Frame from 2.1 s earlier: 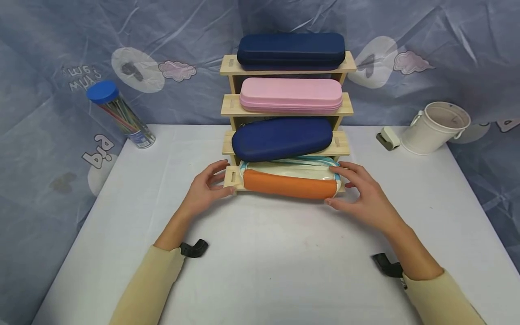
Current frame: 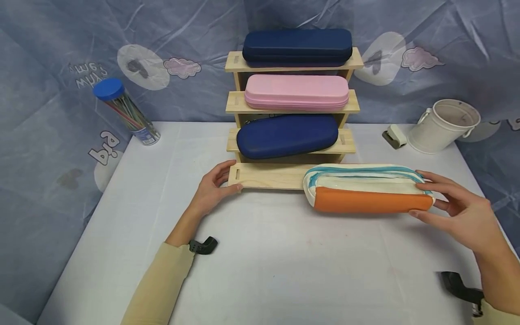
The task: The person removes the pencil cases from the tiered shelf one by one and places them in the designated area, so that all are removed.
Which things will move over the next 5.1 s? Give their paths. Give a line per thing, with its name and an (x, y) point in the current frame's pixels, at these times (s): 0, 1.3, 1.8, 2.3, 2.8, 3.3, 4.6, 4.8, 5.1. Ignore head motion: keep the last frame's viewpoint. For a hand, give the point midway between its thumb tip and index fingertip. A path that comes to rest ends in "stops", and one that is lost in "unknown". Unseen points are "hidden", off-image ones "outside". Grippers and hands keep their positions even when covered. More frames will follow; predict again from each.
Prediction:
orange and cream pencil pouch with teal zipper: (368, 189) (411, 187) (405, 188) (405, 188) (405, 183) (415, 188) stops
right hand: (424, 201) (463, 203) (449, 208) (447, 207) (450, 202) (449, 182) (350, 151) (341, 148) (335, 148)

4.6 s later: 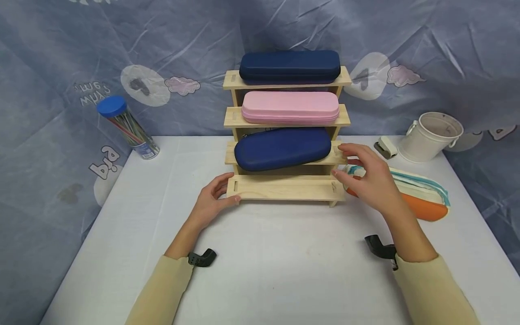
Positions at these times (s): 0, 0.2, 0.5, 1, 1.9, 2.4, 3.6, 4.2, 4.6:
rounded royal blue pencil case: (283, 149) (283, 149) (283, 149) (282, 148) (285, 146) (286, 147) (305, 156) (323, 165) (333, 171)
right hand: (342, 160) (334, 158) (328, 158) (328, 156) (324, 155) (320, 157) (340, 171) (363, 182) (377, 189)

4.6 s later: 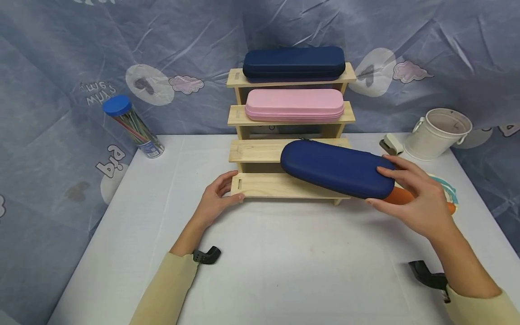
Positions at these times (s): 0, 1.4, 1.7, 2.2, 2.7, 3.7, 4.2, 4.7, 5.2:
rounded royal blue pencil case: (338, 169) (372, 198) (380, 204) (392, 212) (409, 215) (418, 222) (419, 230) (405, 227) (398, 226)
right hand: (383, 187) (421, 216) (429, 224) (441, 230) (459, 236) (470, 238) (470, 242) (452, 242) (441, 243)

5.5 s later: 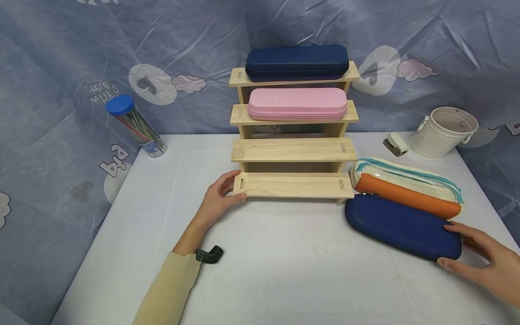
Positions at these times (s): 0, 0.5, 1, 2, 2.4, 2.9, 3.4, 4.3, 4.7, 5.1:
right hand: (446, 241) (454, 217) (440, 196) (380, 170) (364, 163) (355, 154) stops

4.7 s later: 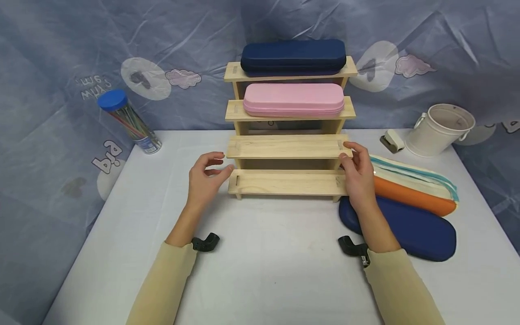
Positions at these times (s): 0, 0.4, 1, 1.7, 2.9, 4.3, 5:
pink pencil case: (293, 99) (293, 99) (293, 99) (294, 100) (284, 104) (245, 122) (202, 130)
left hand: (234, 162) (234, 140) (241, 109) (258, 98) (255, 108) (214, 133) (174, 146)

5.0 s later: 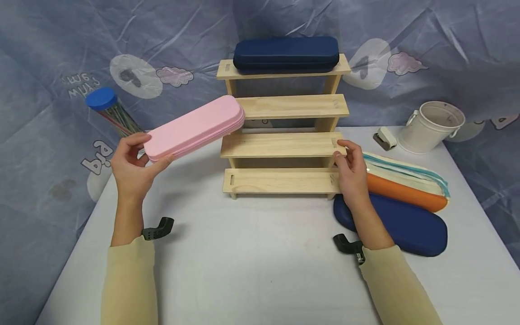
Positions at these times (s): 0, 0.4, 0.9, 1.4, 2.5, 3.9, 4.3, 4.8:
pink pencil case: (194, 129) (178, 132) (178, 139) (194, 155) (198, 162) stops
left hand: (165, 146) (150, 153) (156, 158) (176, 170) (184, 173) (183, 176) (179, 170) (183, 144)

